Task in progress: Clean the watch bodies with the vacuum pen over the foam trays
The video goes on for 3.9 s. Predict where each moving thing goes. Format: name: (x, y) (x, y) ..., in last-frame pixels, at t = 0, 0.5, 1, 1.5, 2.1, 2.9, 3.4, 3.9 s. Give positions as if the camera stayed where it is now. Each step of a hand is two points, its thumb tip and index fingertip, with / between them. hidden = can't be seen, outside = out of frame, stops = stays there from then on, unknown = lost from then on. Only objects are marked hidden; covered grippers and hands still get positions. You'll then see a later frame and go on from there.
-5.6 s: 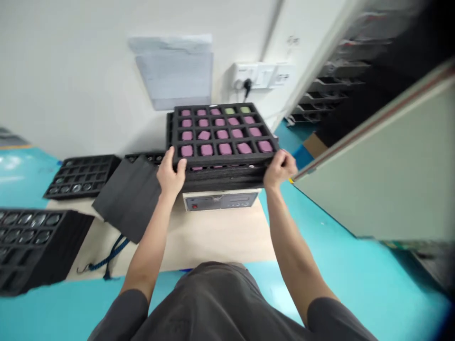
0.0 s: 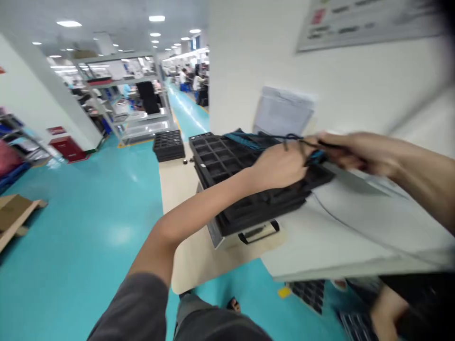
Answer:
blue and black bungee cord: (259, 144) (280, 139) (260, 154) (264, 152) (258, 157) (261, 173) (261, 174) (275, 170)
left hand: (308, 163)/(306, 155) (271, 195)/(289, 178) (277, 201)/(291, 184) (283, 198)/(296, 178) (289, 223)/(320, 183) (266, 226)/(268, 188) (213, 242)/(198, 223) (161, 264)/(155, 257)
right hand: (311, 136)/(316, 146) (454, 167)/outside (292, 225)/(278, 227) (314, 216)/(300, 210) (279, 207)/(287, 211) (268, 240)/(260, 233) (260, 238)/(257, 235) (258, 235)/(256, 232)

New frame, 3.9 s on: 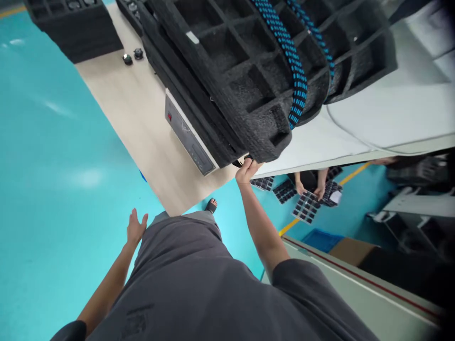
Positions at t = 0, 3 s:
blue and black bungee cord: (295, 62) (286, 6)
left hand: (150, 210)/(138, 205) (193, 157)/(196, 159)
right hand: (252, 160)/(246, 156) (198, 230)/(202, 231)

